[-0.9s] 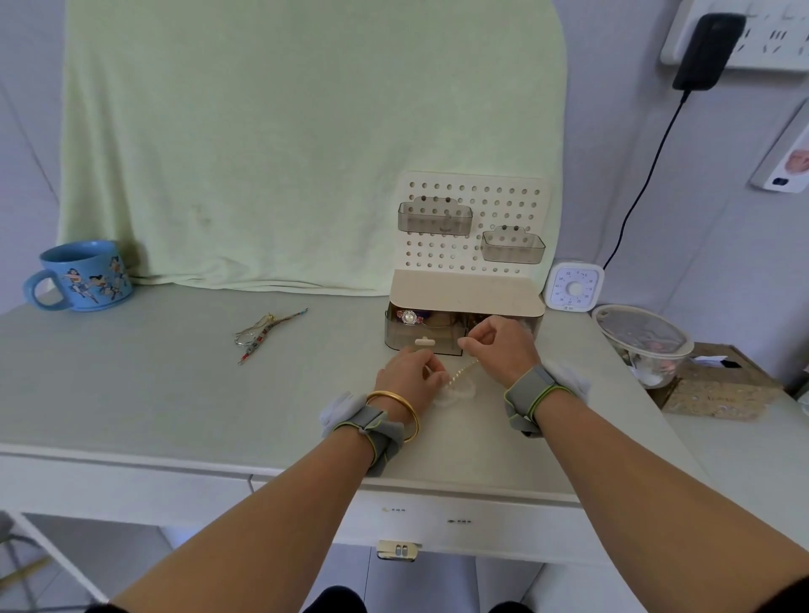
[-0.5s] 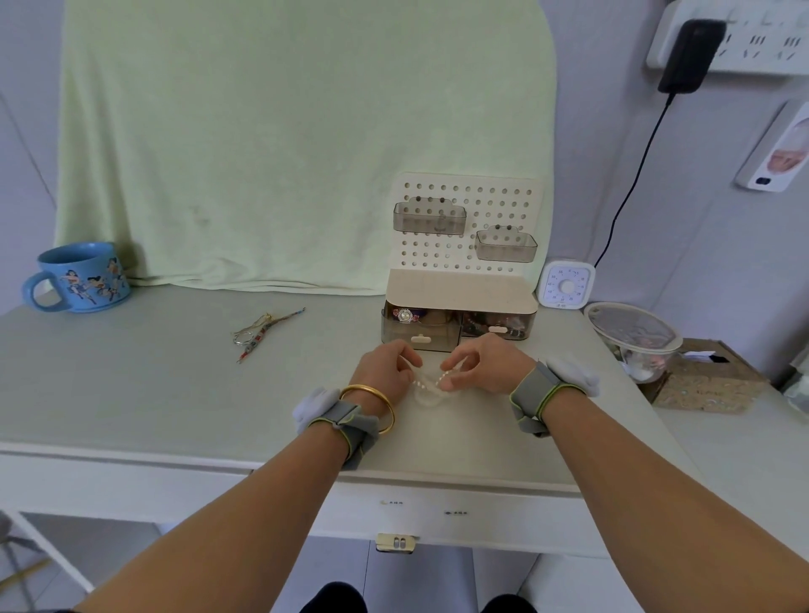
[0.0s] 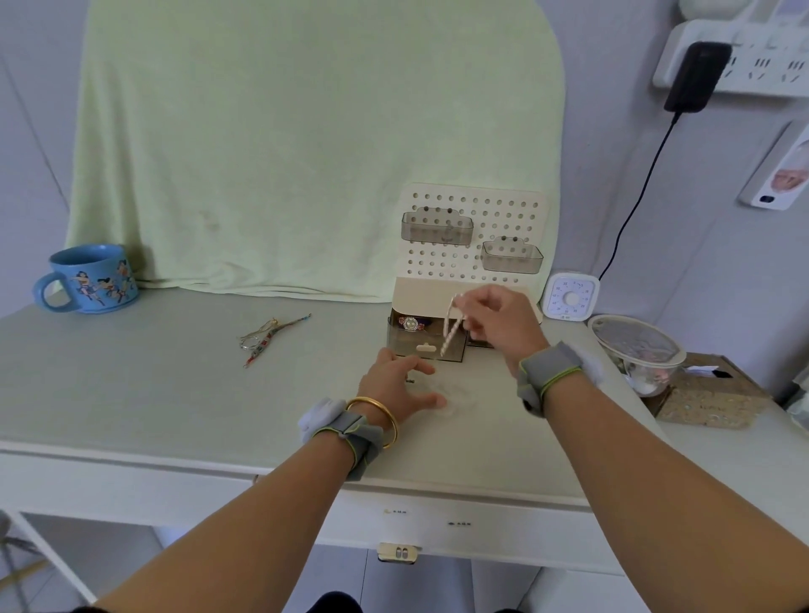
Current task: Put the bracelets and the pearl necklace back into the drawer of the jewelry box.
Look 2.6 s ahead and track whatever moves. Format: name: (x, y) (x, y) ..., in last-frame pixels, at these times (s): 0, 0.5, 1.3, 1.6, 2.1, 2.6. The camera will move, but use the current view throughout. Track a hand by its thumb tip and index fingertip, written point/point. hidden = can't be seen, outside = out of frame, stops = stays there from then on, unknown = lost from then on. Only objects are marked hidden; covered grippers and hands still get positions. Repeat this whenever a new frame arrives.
white pearl strand: (450, 329) (441, 332) (437, 343) (436, 348) hidden hidden
translucent white bead bracelet: (450, 399) (439, 398) (442, 333) (432, 298) hidden hidden
left hand: (447, 400)/(435, 370) (432, 408)/(421, 382) (430, 330)/(420, 333) (414, 297)/(414, 295) (416, 354)/(417, 368) (436, 341)/(448, 342)
right hand: (458, 301)/(460, 305) (442, 304)/(442, 305) (454, 329)/(456, 330) (451, 294)/(452, 292) (445, 350)/(445, 361) (456, 358)/(452, 368)

